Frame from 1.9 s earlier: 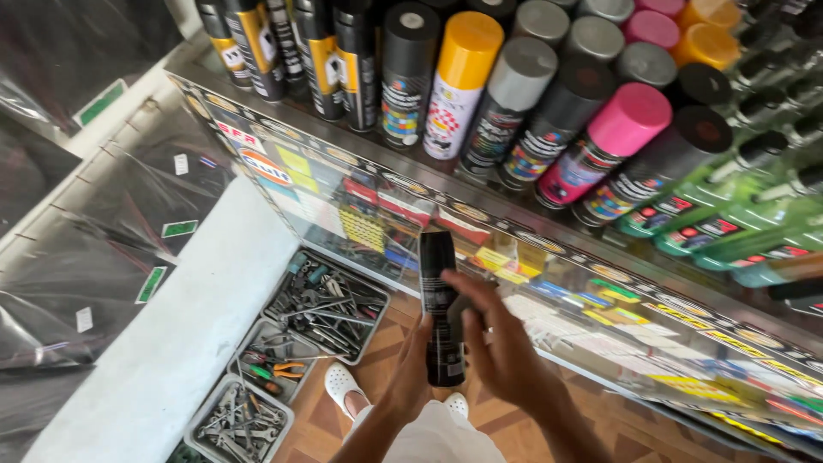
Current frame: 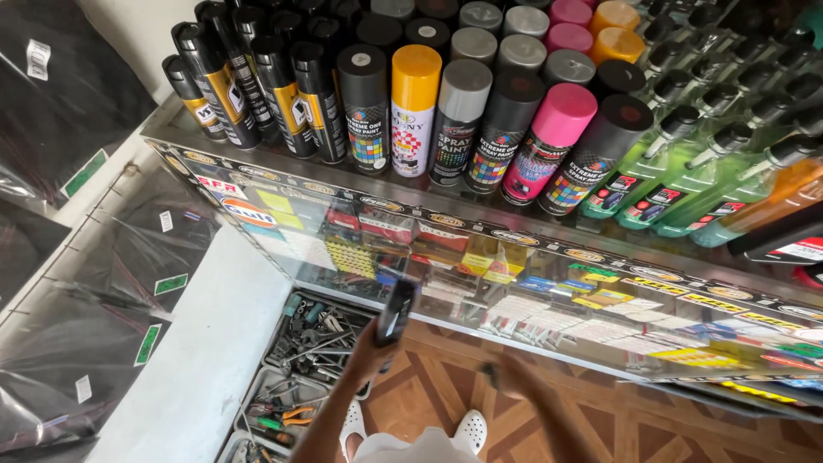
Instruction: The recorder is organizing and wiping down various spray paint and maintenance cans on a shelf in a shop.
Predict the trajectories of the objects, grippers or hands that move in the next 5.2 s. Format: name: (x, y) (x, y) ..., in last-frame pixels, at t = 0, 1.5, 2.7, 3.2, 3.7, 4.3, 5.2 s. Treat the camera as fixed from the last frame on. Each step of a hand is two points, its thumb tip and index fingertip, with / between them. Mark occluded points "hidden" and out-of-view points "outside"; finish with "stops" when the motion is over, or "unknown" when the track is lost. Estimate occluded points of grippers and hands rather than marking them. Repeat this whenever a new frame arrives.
black and gold VS1 spray can: (392, 322) (462, 327) (459, 327) (451, 319) (441, 317) (455, 329) (415, 314)
dark wiping cloth: (491, 374) (480, 314) (478, 302) (457, 320) (451, 335) (467, 321) (425, 378)
left hand: (402, 350)/(395, 325) (455, 335)/(474, 319) (441, 330)/(470, 316) (442, 326)/(452, 302) (435, 331)/(440, 303) (445, 340)/(453, 312) (412, 319)/(421, 297)
right hand: (502, 376)/(488, 370) (483, 393)/(483, 335) (462, 334)/(471, 288) (457, 354)/(472, 280) (435, 363)/(459, 293) (453, 358)/(474, 280) (411, 420)/(436, 334)

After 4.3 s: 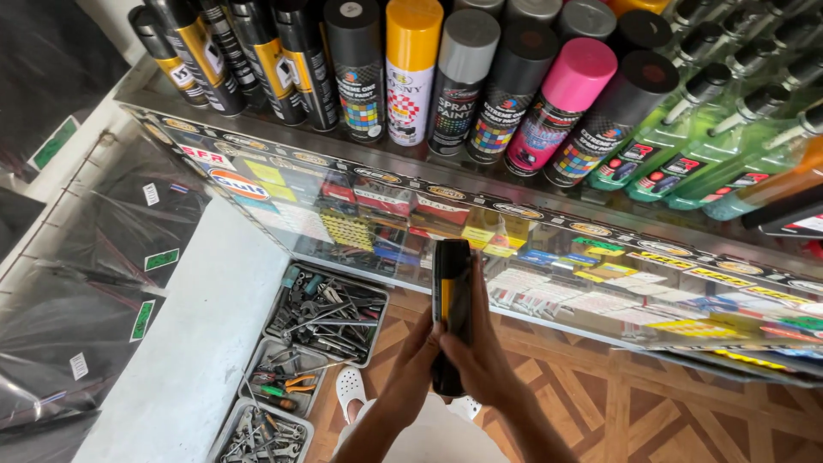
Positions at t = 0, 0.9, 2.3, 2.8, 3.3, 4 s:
black and gold VS1 spray can: (450, 316) (409, 299) (440, 320) (434, 317) (420, 315) (379, 287)
dark wiping cloth: (463, 309) (418, 367) (453, 309) (443, 324) (430, 335) (448, 346)
left hand: (439, 328)/(449, 297) (406, 306)/(415, 281) (419, 321)/(439, 301) (421, 321)/(432, 296) (406, 312)/(428, 299) (405, 291)/(392, 278)
right hand: (447, 347)/(472, 267) (403, 410)/(430, 322) (438, 337)/(446, 282) (430, 358)/(447, 277) (424, 358)/(437, 291) (479, 331)/(433, 321)

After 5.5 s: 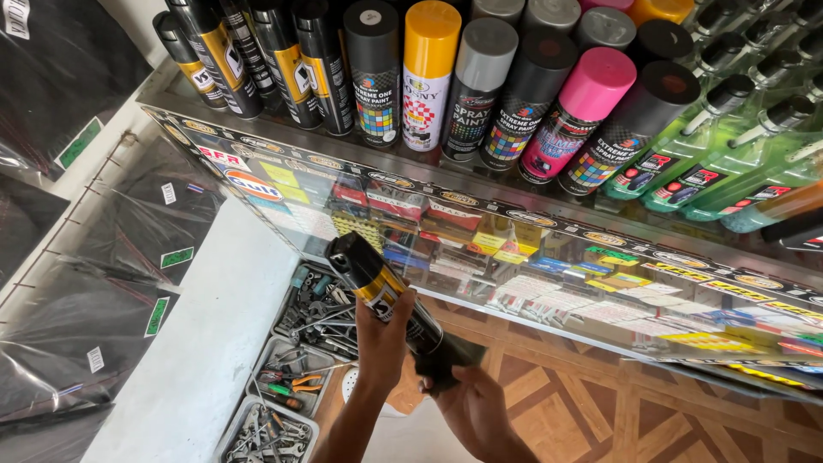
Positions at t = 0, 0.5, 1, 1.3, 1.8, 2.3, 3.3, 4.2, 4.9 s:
black and gold VS1 spray can: (386, 293) (393, 301) (459, 360) (448, 338) (443, 360) (442, 354) (433, 339) (375, 324) (254, 257)
dark wiping cloth: (449, 360) (432, 381) (463, 294) (485, 317) (453, 318) (470, 315) (452, 294) (423, 386) (331, 284)
left hand: (410, 297)/(401, 283) (419, 308)/(408, 289) (468, 394)/(442, 328) (456, 378)/(427, 324) (452, 405)/(418, 333) (467, 385)/(414, 326) (458, 382)/(414, 321) (396, 344)/(376, 308) (286, 275)/(253, 241)
right hand: (454, 374)/(434, 345) (455, 375)/(439, 360) (458, 340)/(452, 304) (447, 362)/(442, 343) (461, 332)/(459, 300) (465, 351)/(465, 325) (434, 331)/(452, 284) (432, 386)/(424, 384) (362, 284)/(349, 288)

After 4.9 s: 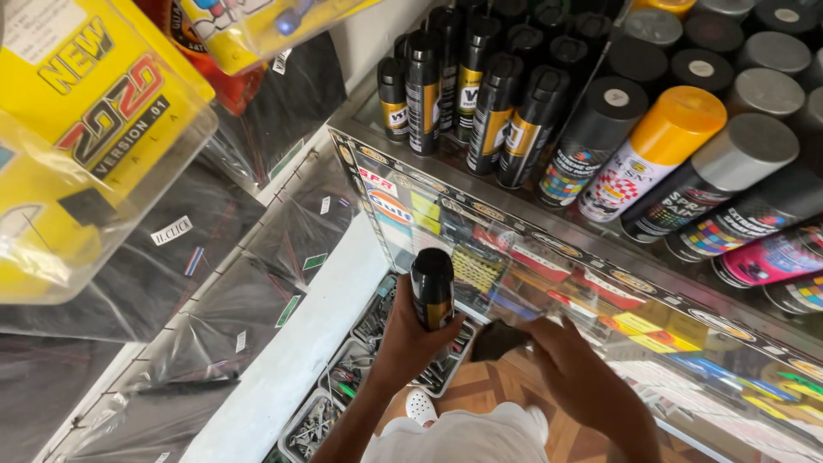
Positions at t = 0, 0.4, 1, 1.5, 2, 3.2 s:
black and gold VS1 spray can: (433, 298) (460, 233) (466, 148) (455, 105) (453, 104) (457, 93)
dark wiping cloth: (499, 341) (557, 206) (520, 136) (512, 91) (503, 90) (551, 65)
left hand: (464, 325)/(434, 282) (480, 257)/(443, 210) (494, 174)/(448, 133) (472, 135)/(437, 87) (462, 126)/(436, 90) (451, 109)/(445, 63)
right hand: (535, 350)/(519, 350) (523, 224)/(515, 195) (488, 121)/(461, 86) (484, 73)/(454, 42) (488, 62)/(451, 37) (509, 26)/outside

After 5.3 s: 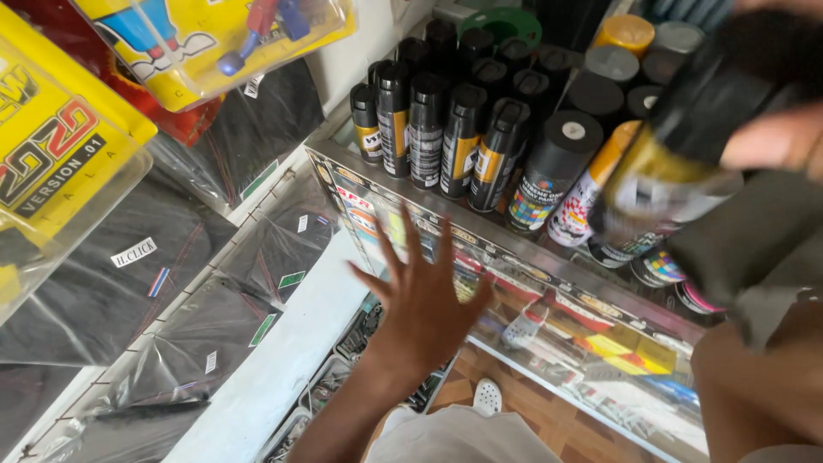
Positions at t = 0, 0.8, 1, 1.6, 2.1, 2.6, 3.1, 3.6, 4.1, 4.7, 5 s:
dark wiping cloth: (752, 251) (560, 381) (522, 402) outside outside outside outside outside outside outside outside
black and gold VS1 spray can: (688, 148) (476, 375) (490, 383) (586, 462) outside outside (555, 450) outside (583, 462) outside outside
left hand: (492, 275)/(447, 210) (467, 392)/(484, 380) (469, 399)/(499, 405) outside outside outside/(582, 458) outside/(561, 442) outside/(590, 455) outside/(582, 454) outside/(602, 458) outside/(590, 443)
right hand: (719, 210)/(714, 79) (541, 386)/(536, 352) (487, 454)/(474, 416) outside outside outside outside outside outside outside outside

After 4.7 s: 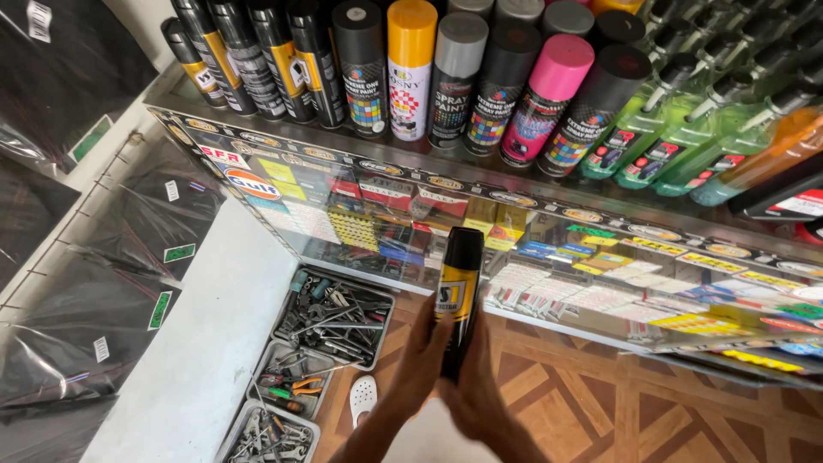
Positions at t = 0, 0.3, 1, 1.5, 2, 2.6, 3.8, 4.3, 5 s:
dark wiping cloth: (465, 337) (455, 325) (476, 292) (486, 299) (459, 345) (478, 306) (458, 297) (481, 273) (457, 356)
black and gold VS1 spray can: (457, 301) (445, 293) (457, 305) (466, 306) (454, 300) (461, 304) (442, 301) (458, 302) (431, 289)
left hand: (447, 320)/(452, 288) (434, 309)/(442, 280) (455, 326)/(452, 294) (462, 329)/(464, 297) (450, 318)/(453, 288) (450, 320)/(461, 298) (442, 307)/(449, 285) (458, 313)/(462, 286) (452, 295)/(450, 284)
right hand: (439, 375)/(468, 298) (429, 391)/(458, 309) (451, 358)/(474, 290) (459, 367)/(485, 289) (447, 384)/(471, 301) (459, 357)/(482, 284) (436, 373)/(461, 294) (450, 362)/(476, 287) (439, 387)/(462, 311)

